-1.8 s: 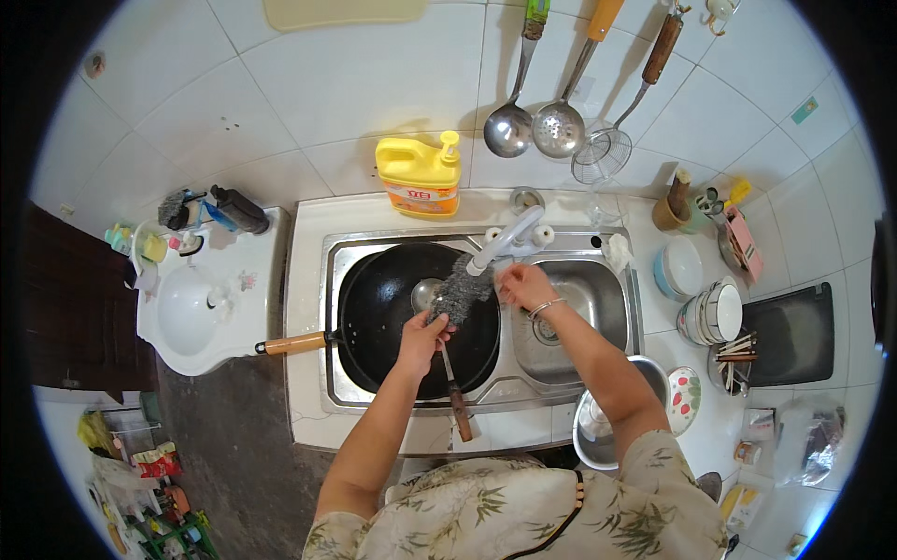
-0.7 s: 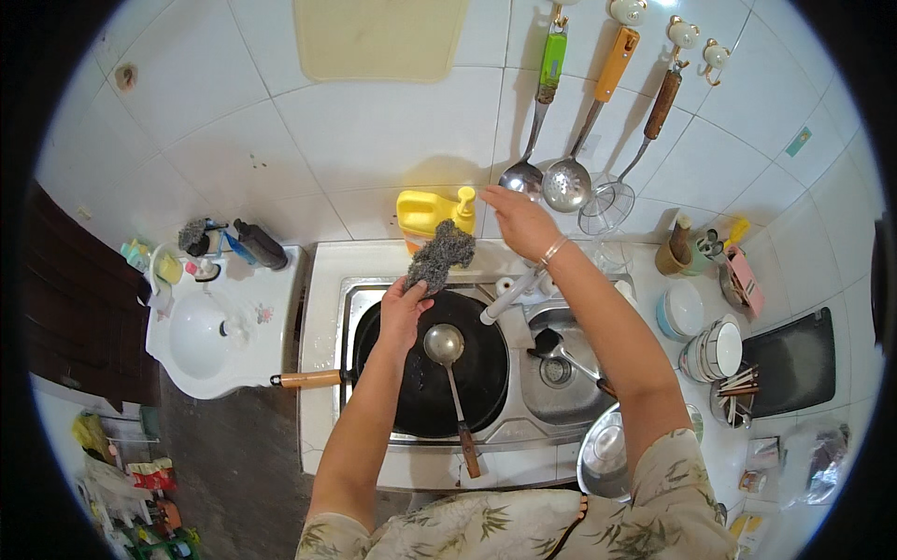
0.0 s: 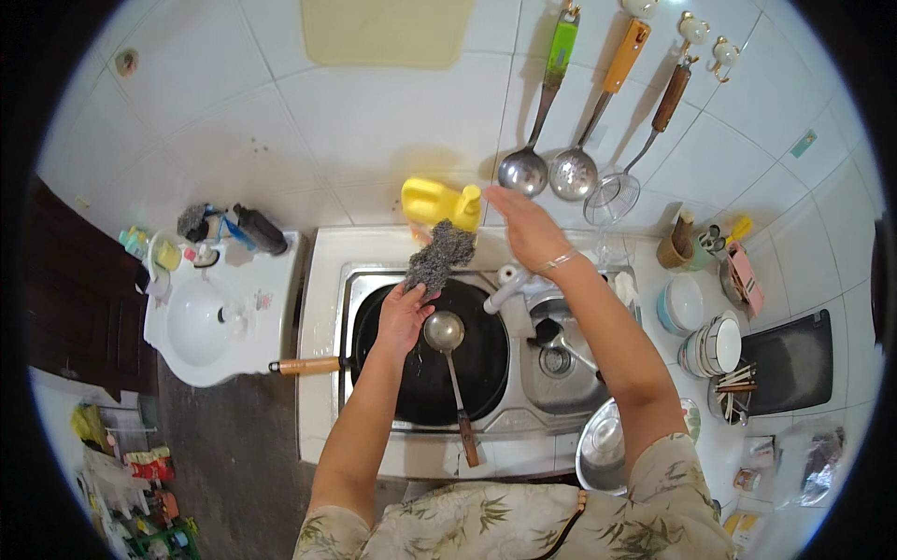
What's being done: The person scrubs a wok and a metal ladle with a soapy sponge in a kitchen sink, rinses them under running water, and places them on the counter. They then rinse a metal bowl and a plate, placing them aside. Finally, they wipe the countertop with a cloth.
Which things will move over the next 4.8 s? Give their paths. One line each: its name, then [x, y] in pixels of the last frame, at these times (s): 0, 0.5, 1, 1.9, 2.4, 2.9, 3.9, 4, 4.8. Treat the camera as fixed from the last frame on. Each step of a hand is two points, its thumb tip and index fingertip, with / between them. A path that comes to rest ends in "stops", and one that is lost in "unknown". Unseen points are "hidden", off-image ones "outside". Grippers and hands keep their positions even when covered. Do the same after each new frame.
gray mesh scouring pad: [440, 256] [466, 344] [470, 336] [454, 346] [443, 350] [446, 355] [418, 356] [424, 353] [424, 360]
metal ladle with a wooden handle: [454, 381] [454, 381] [448, 382] [424, 394] [424, 401] [419, 398] [414, 399] [415, 400] [406, 401]
left hand: [422, 285]/[425, 277] [460, 373]/[462, 371] [457, 413]/[442, 412] [412, 427]/[417, 414] [410, 432]/[416, 417] [404, 424]/[414, 415] [405, 423]/[410, 412] [407, 426]/[410, 413] [391, 443]/[386, 425]
right hand: [513, 220]/[492, 196] [473, 350]/[468, 352] [474, 346]/[483, 331] [459, 363]/[456, 351] [450, 362]/[446, 353] [462, 360]/[455, 351] [430, 366]/[425, 354] [436, 362]/[431, 349] [440, 372]/[429, 368]

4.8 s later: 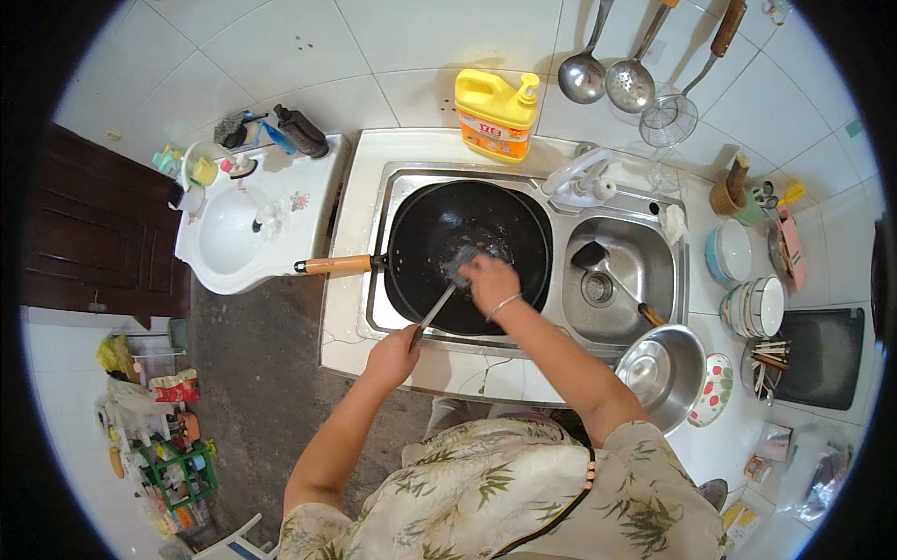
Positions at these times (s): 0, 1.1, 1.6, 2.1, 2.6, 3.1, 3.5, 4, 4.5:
gray mesh scouring pad: [462, 265] [488, 266] [484, 243] [494, 252] [476, 250] [477, 275] [485, 254] [502, 267] [501, 253]
metal ladle with a wooden handle: [439, 305] [413, 300] [427, 299] [419, 295] [423, 301] [413, 305] [430, 314] [419, 313] [419, 299]
left hand: [417, 350]/[415, 330] [369, 357]/[373, 333] [380, 359]/[384, 332] [393, 360]/[393, 340] [397, 368]/[398, 348] [368, 360]/[373, 335] [373, 359]/[384, 338] [377, 370]/[380, 345] [389, 367]/[388, 342]
right hand: [478, 278]/[467, 273] [494, 269]/[490, 257] [485, 255]/[479, 245] [500, 259]/[495, 250] [484, 265]/[479, 254] [487, 274]/[484, 264] [492, 260]/[487, 251] [500, 267]/[495, 254] [503, 259]/[504, 243]

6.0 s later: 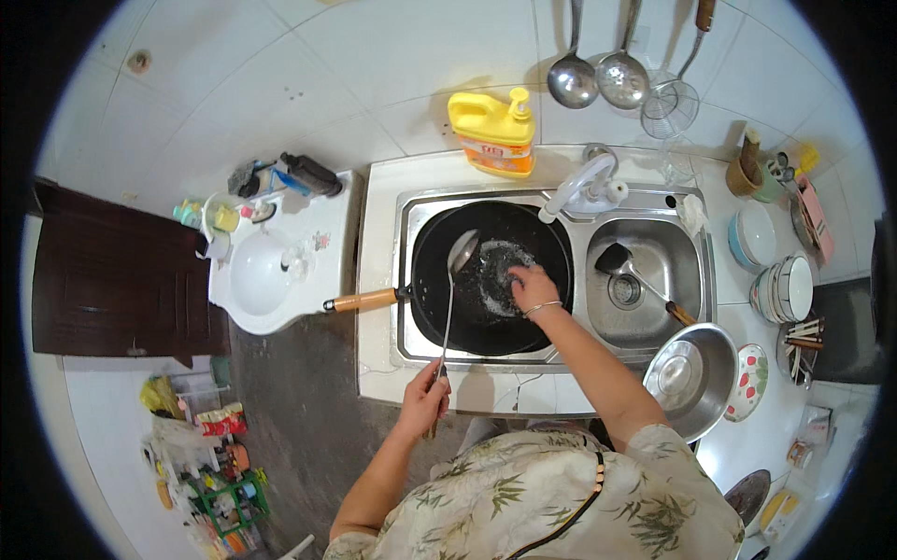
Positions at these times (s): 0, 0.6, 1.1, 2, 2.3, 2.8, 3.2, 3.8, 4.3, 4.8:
gray mesh scouring pad: [514, 280] [532, 294] [525, 305] [450, 306] [511, 244] [525, 231] [526, 246] [515, 258] [524, 279] [506, 223]
metal ladle with a wooden handle: [448, 312] [452, 306] [392, 218] [396, 211] stops
left hand: [447, 380]/[444, 360] [435, 374]/[432, 353] [370, 267]/[370, 250] [384, 315]/[376, 296] [395, 309]/[378, 301] stops
right hand: [514, 286]/[508, 273] [528, 289]/[529, 275] [521, 293]/[527, 279] [453, 312]/[453, 297] [510, 258]/[513, 245] [522, 246]/[526, 232] [537, 262]/[531, 257] [518, 291]/[513, 264] [524, 307]/[521, 286] [488, 248]/[506, 226]

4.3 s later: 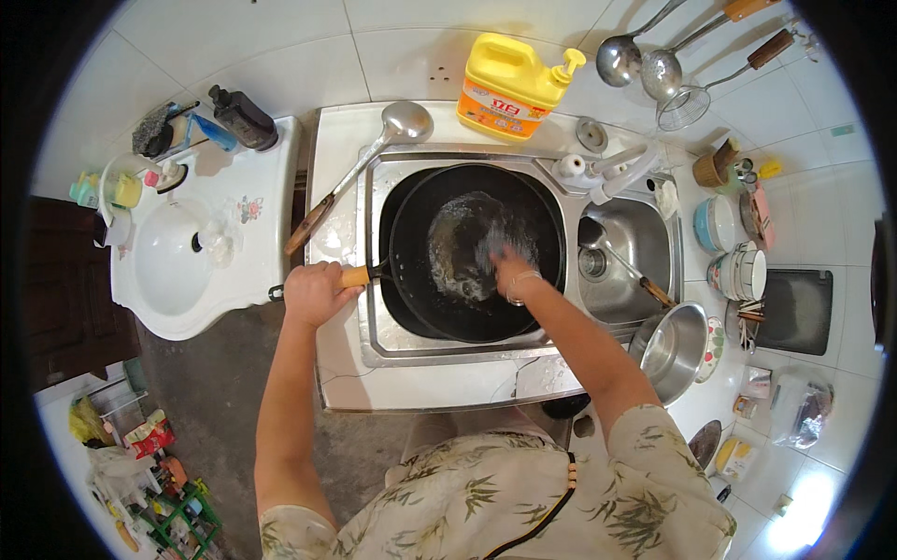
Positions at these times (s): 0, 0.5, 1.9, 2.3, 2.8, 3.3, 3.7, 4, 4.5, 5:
gray mesh scouring pad: [493, 251] [477, 188] [434, 230] [524, 201] [442, 226] [444, 228] [528, 256] [431, 298] [474, 224] [409, 197]
right hand: [496, 281]/[488, 258] [455, 216]/[474, 191] [433, 268]/[436, 234] [519, 230]/[509, 207] [442, 266]/[440, 231] [453, 263]/[441, 234] [544, 278]/[521, 268] [448, 315]/[429, 294] [463, 242]/[476, 213] [414, 224]/[399, 199]

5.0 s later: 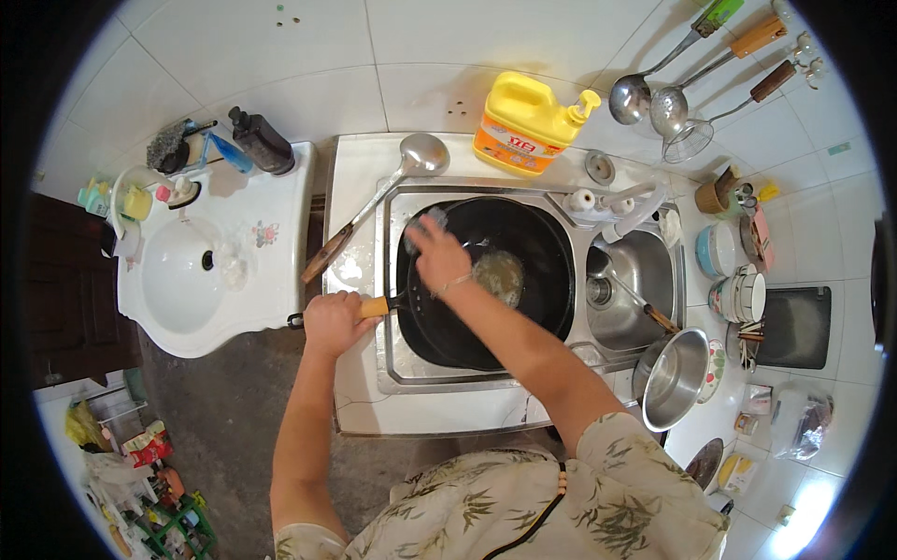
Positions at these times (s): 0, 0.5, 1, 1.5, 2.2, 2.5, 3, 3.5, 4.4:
gray mesh scouring pad: [426, 228] [505, 249] [528, 282] [542, 288] [526, 265] [467, 342] [486, 278] [501, 219] [526, 287]
right hand: [431, 255]/[417, 230] [505, 262]/[511, 228] [524, 297]/[516, 288] [555, 305]/[536, 297] [541, 284]/[523, 270] [484, 355]/[468, 337] [495, 288]/[490, 266] [491, 230]/[504, 220] [535, 293]/[534, 278]

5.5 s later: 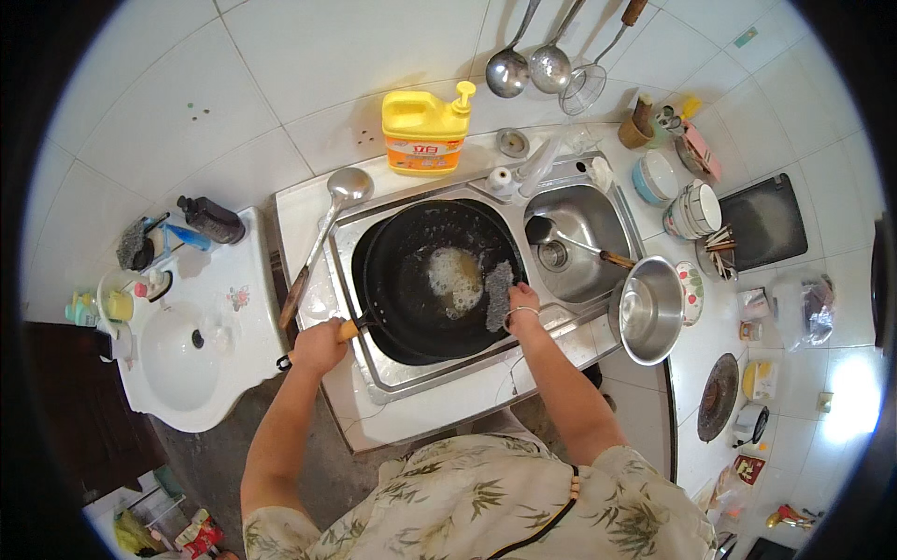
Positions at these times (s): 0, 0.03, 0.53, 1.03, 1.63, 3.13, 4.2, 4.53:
gray mesh scouring pad: [499, 295] [499, 296] [519, 288] [529, 254] [586, 244] [459, 246] [472, 259] [472, 259]
black wok with a wooden handle: [443, 280] [442, 281] [441, 280] [447, 276] [533, 311] [411, 290] [424, 276] [440, 278]
small beige dishcloth: hidden hidden hidden hidden hidden hidden [505, 216] [550, 203]
left hand: [341, 343]/[337, 331] [341, 343]/[337, 331] [338, 340]/[337, 330] [334, 362]/[329, 352] [432, 424]/[433, 409] [356, 421]/[346, 409] [367, 400]/[357, 389] [376, 385]/[369, 372]
right hand: [508, 285]/[510, 280] [511, 285]/[512, 281] [527, 276]/[521, 277] [524, 258]/[527, 247] [582, 234]/[588, 221] [466, 260]/[467, 235] [519, 212]/[519, 209] [562, 202]/[561, 200]

